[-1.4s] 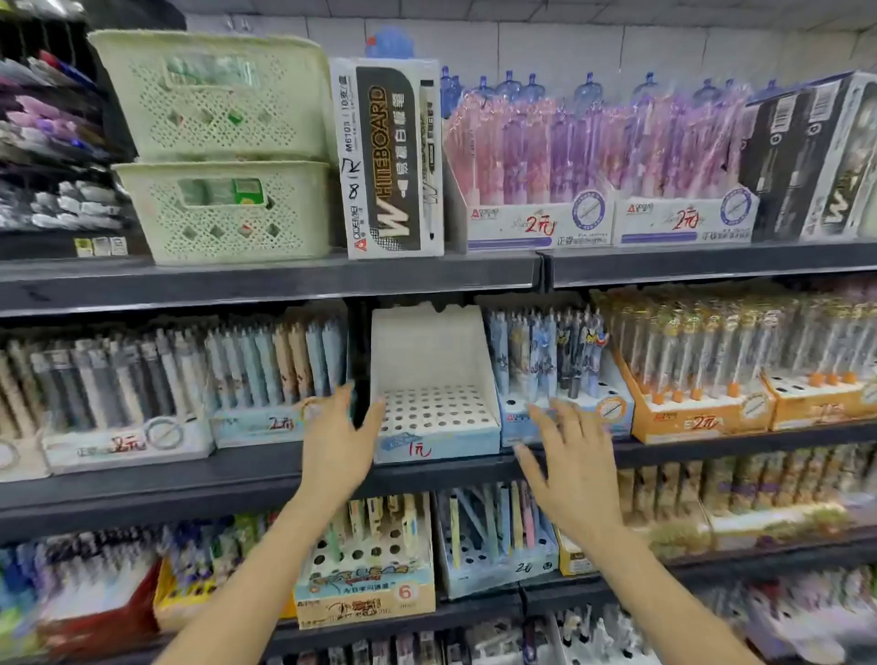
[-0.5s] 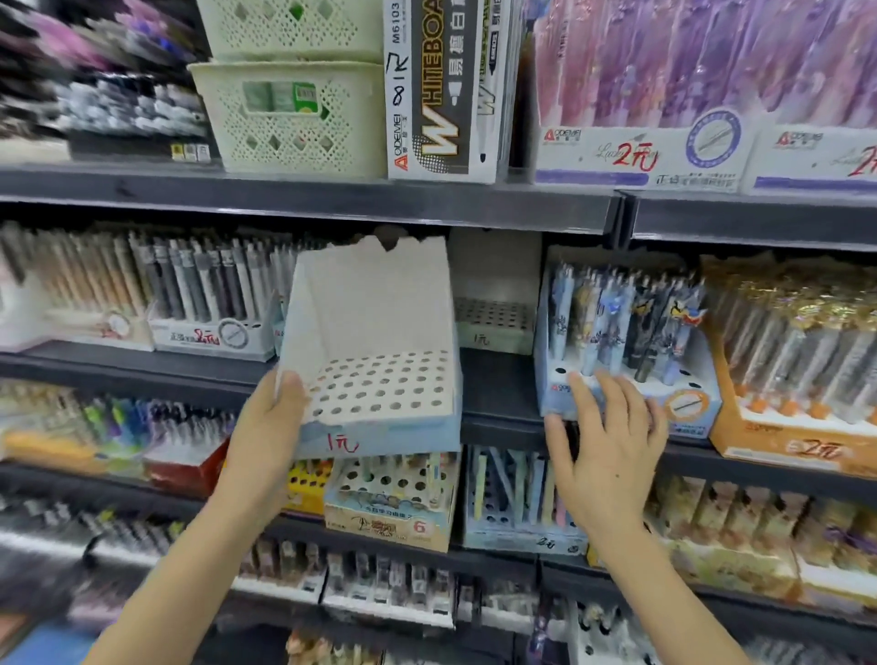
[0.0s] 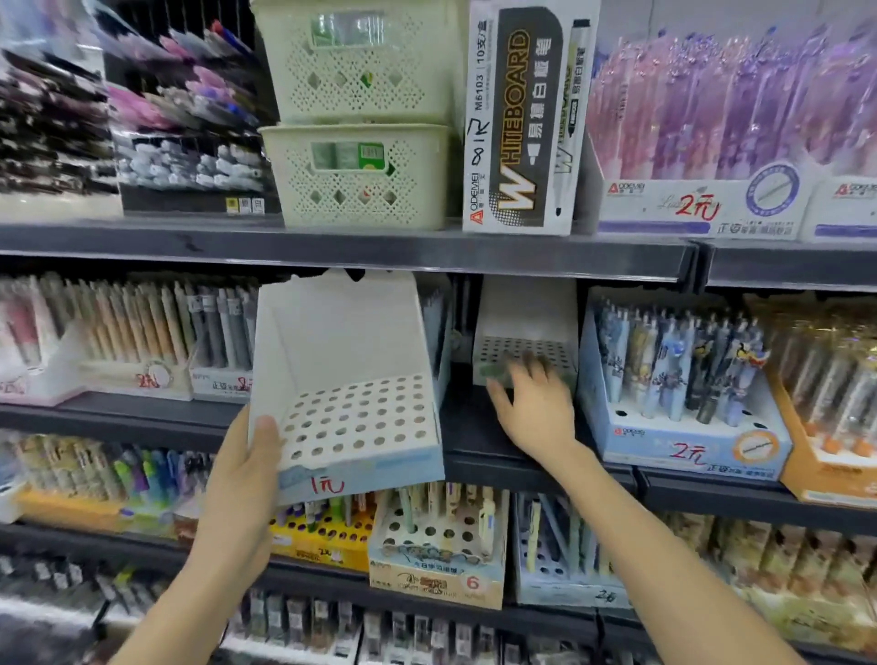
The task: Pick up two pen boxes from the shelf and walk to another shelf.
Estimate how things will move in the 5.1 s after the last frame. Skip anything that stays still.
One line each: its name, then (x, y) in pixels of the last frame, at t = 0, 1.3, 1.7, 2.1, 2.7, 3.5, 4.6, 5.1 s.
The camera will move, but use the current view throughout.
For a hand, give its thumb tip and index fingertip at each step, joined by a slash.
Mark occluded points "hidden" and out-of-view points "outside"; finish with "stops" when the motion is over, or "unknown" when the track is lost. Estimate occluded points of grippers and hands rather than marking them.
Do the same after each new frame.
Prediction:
white pen display box with blue front: (348, 391) (346, 401) (533, 521) outside outside outside outside outside
white pen display box with green front: (526, 336) (533, 409) outside outside hidden hidden hidden outside
left hand: (265, 410)/(277, 387) (278, 405)/(297, 377) (423, 501)/(455, 461) outside outside outside outside outside
right hand: (492, 380)/(507, 377) (537, 490)/(575, 482) outside outside unknown

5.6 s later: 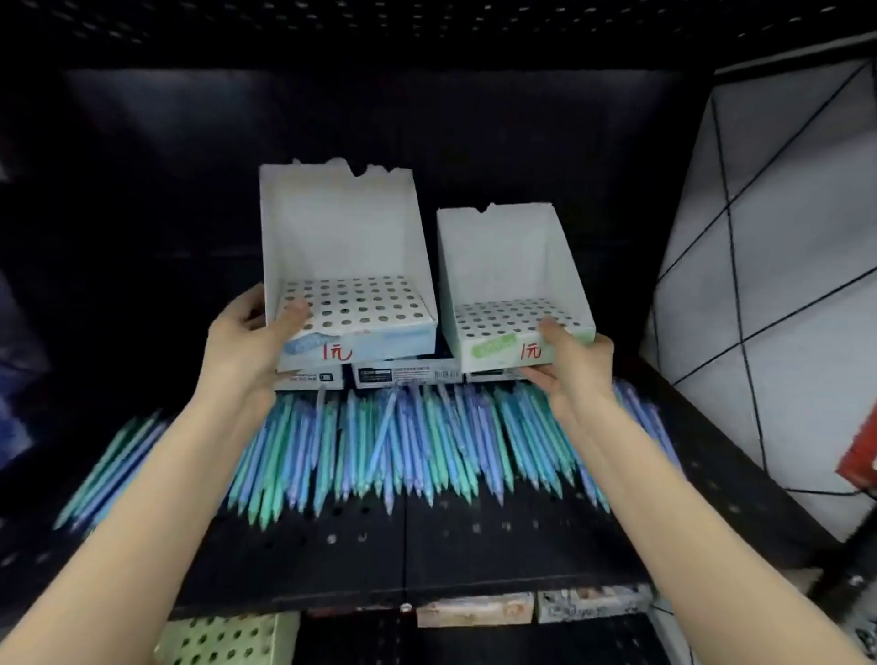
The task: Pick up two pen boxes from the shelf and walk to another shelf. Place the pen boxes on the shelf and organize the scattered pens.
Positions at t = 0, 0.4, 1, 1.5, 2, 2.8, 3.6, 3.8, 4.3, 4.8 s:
white pen display box with blue front: (349, 274) (362, 296) (366, 304) stops
white pen display box with green front: (513, 295) (500, 295) (496, 302) stops
pile of blue, purple and green pens: (391, 446) (391, 446) (391, 446) (383, 444) (391, 443) (407, 440) (375, 440) (370, 439) (360, 439) (360, 439)
left hand: (304, 296)/(281, 281) (323, 312)/(313, 307) (325, 312)/(292, 313) (232, 393)/(182, 380) (245, 413)/(185, 402) (361, 402)/(301, 384) (331, 398)/(277, 376) (332, 389)/(284, 363) (429, 458)/(410, 417) (417, 476)/(394, 426)
right hand: (538, 318)/(557, 325) (518, 313)/(547, 326) (520, 329)/(542, 346) (567, 396)/(623, 370) (547, 403)/(597, 386) (469, 412)/(526, 390) (433, 406)/(486, 379) (458, 407)/(495, 381) (496, 442)/(509, 413) (503, 444)/(511, 419)

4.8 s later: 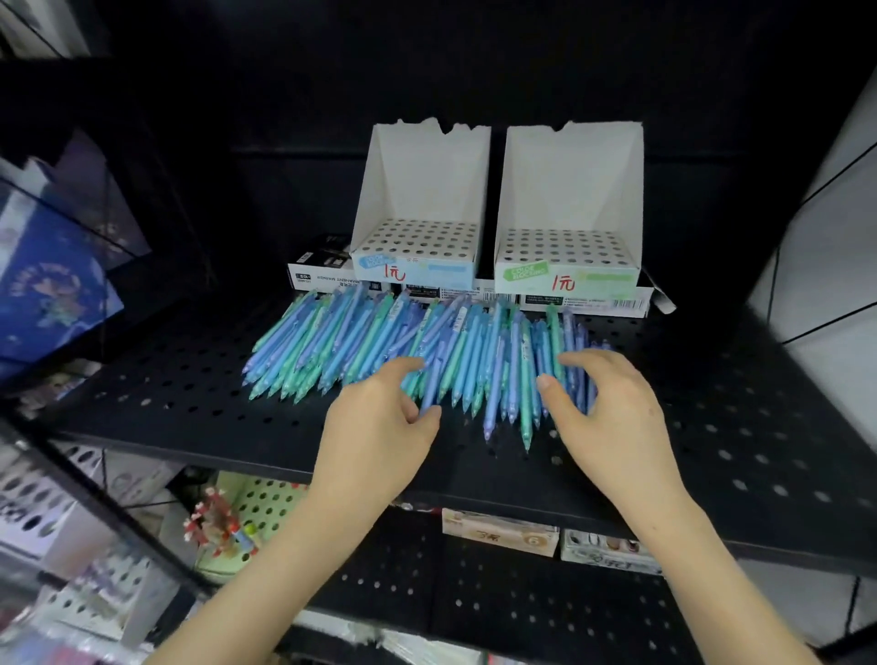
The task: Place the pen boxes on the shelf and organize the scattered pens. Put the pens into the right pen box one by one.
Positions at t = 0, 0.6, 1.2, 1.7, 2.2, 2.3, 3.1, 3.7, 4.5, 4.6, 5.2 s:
white pen display box with green front: (570, 219) (570, 219) (570, 219) (570, 219) (570, 219) (570, 219) (570, 219) (564, 220) (760, 328) (752, 343) (782, 362)
purple pen: (432, 381) (412, 307) (435, 299) (476, 279) (468, 258) (470, 259) (472, 277) (472, 252) (502, 240) (524, 240) (610, 258)
purple pen: hidden hidden (517, 370) (488, 325) (479, 300) (478, 287) (480, 299) (477, 279) (506, 275) (527, 276) (611, 271)
light blue pen: hidden hidden hidden hidden hidden hidden (537, 338) (496, 303) (523, 298) (544, 312) (600, 333)
left hand: (439, 391)/(424, 338) (414, 349)/(428, 340) (456, 326)/(459, 331) (501, 292)/(499, 316) (487, 269)/(492, 294) (487, 270)/(492, 295) (497, 281)/(489, 307) (498, 253)/(501, 270) (535, 242)/(538, 273) (560, 247)/(560, 276) (644, 276)/(647, 310)
right hand: (540, 375)/(557, 352) (461, 377)/(505, 329) (508, 383)/(543, 351) (527, 364)/(560, 361) (542, 371)/(558, 416) (524, 365)/(549, 414) (539, 335)/(544, 383) (633, 237)/(667, 233) outside outside (647, 262)/(614, 277)

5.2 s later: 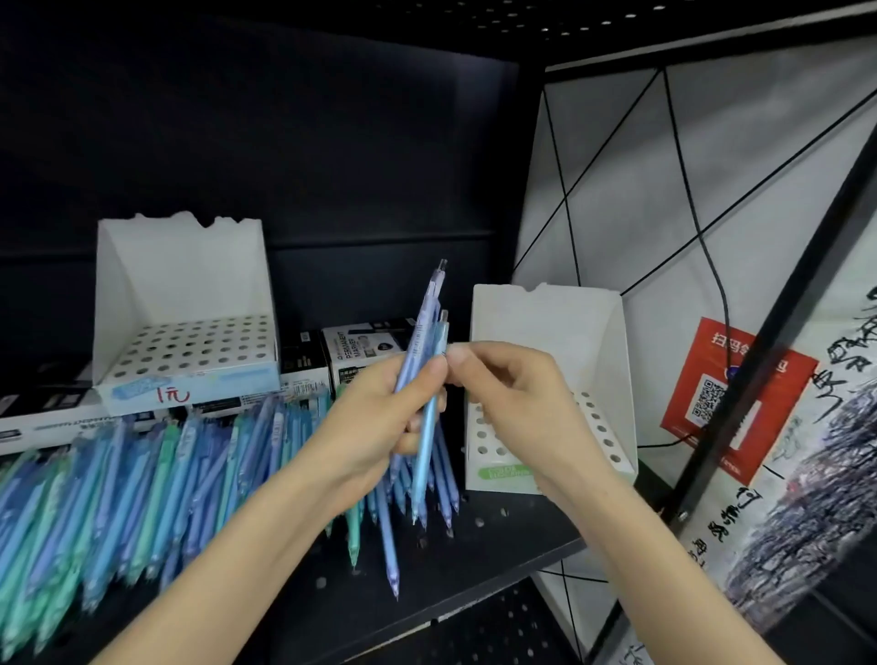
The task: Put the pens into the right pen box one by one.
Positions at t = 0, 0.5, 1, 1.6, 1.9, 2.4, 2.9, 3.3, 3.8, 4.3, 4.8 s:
purple pen: (418, 343) (385, 334) (401, 355) (406, 352) (420, 351) (415, 354) (436, 365) (574, 318) (517, 345) stops
purple pen: (422, 354) (393, 345) (412, 371) (419, 374) (428, 376) (513, 334) (498, 340) stops
light blue pen: (429, 411) (549, 319) (502, 332) (483, 343) stops
purple pen: (388, 535) (388, 535) (388, 535) (388, 535) (388, 535) (388, 535) (388, 535) (388, 535) (388, 535) (388, 535) (388, 510)
left hand: (451, 356)/(458, 381) (392, 341)/(420, 366) (413, 368)/(429, 373) (418, 368)/(432, 393) (432, 371)/(449, 383) (407, 370)/(430, 373) (437, 389)/(446, 373) (474, 428)/(465, 354) (475, 444)/(471, 362) (362, 403)/(371, 374) (278, 445)/(256, 404)
right hand: (449, 344)/(427, 360) (580, 256)/(558, 279) (519, 281)/(502, 292) (482, 317)/(485, 324) (432, 338)/(430, 351) (531, 292)/(530, 309) (486, 311)/(484, 329) (607, 282)/(595, 286) (531, 306)/(543, 336) (393, 457)/(406, 442) (380, 503)/(391, 451)

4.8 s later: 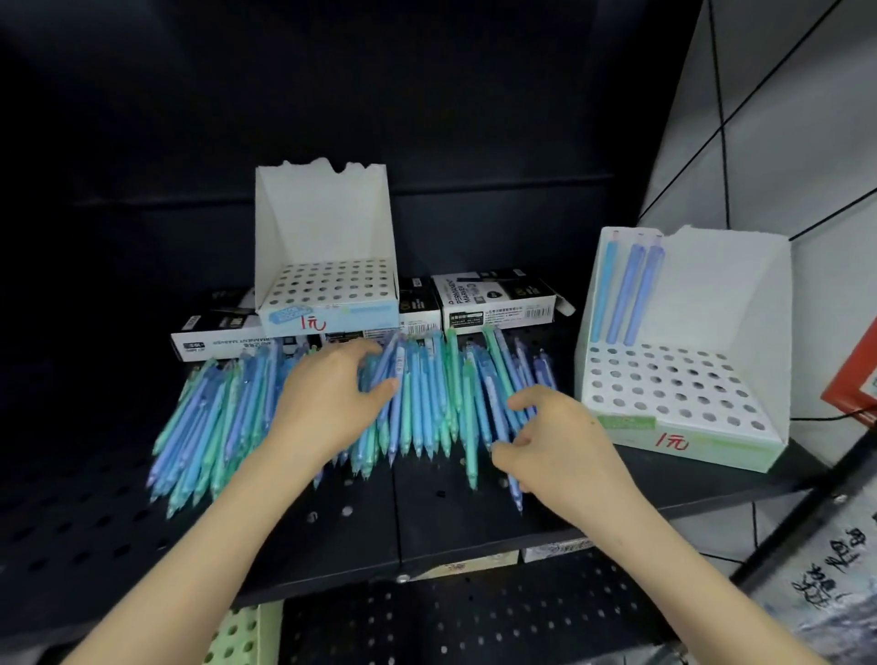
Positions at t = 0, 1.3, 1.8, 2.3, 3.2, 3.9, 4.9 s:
purple pen: (504, 441) (578, 316) (723, 265) (658, 294) stops
light blue pen: hidden (379, 413) (483, 391) (510, 387) (733, 281) (684, 297) (686, 296)
purple pen: (384, 363) (422, 263) (512, 254) (536, 268) (513, 261) (592, 271) (714, 295)
left hand: (400, 374)/(380, 337) (424, 290)/(443, 306) (520, 277)/(546, 288) (535, 310)/(556, 296) (520, 282)/(540, 294) (562, 312)/(597, 303) (598, 387)/(608, 294)
right hand: (493, 437)/(502, 391) (558, 358)/(562, 335) (699, 282)/(695, 279) (651, 318)/(646, 323) (797, 205)/(790, 206) (701, 244)/(713, 234) (716, 263)/(727, 288)

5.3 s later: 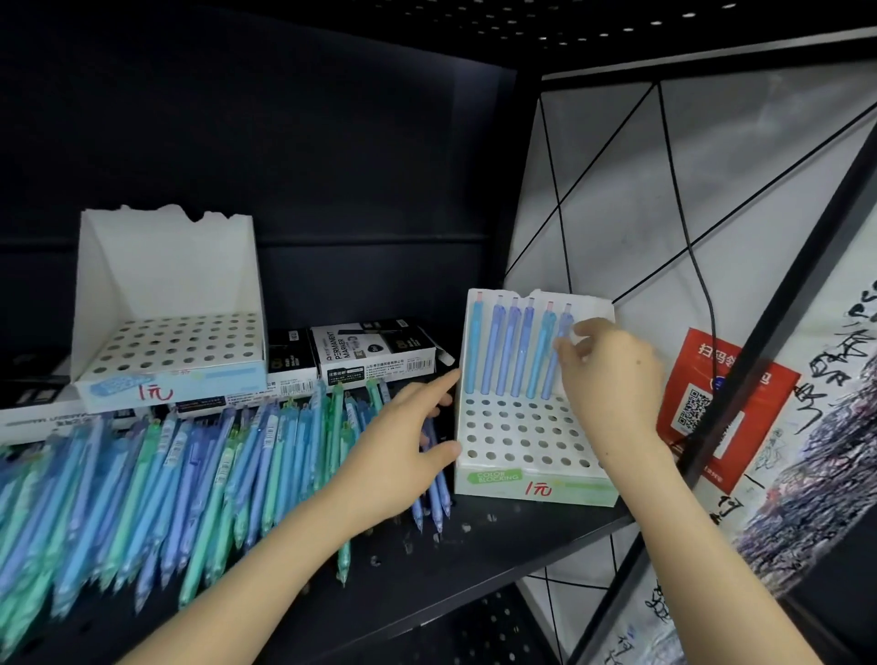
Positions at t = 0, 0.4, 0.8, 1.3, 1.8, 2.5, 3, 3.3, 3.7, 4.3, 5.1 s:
light blue pen: hidden hidden hidden (289, 436) (322, 403) (610, 337) (582, 333) (575, 343) (571, 347) (582, 318) (582, 318)
light blue pen: hidden hidden hidden hidden (153, 417) (424, 345) (438, 356) (440, 357) (444, 360) (475, 361) (605, 345)
bunch of light blue and green pens: hidden hidden hidden hidden (165, 437) (424, 381) (427, 408) (430, 409) (432, 410) (442, 425) (419, 419)
left hand: (458, 436)/(467, 357) (237, 427)/(237, 393) (221, 446)/(166, 398) (202, 449)/(159, 402) (175, 405)/(162, 384) (439, 345)/(438, 312) (445, 363)/(447, 328) (449, 366)/(450, 330) (454, 369)/(454, 332) (481, 383)/(490, 352) (445, 382)/(460, 378)
right hand: (564, 333)/(572, 332) (324, 441)/(355, 410) (248, 441)/(310, 405) (266, 433)/(296, 400) (313, 403)/(319, 383) (604, 337)/(598, 328) (580, 342)/(580, 329) (576, 349)/(572, 353) (582, 311)/(580, 304) (493, 338)/(497, 336) (625, 300)/(633, 294)

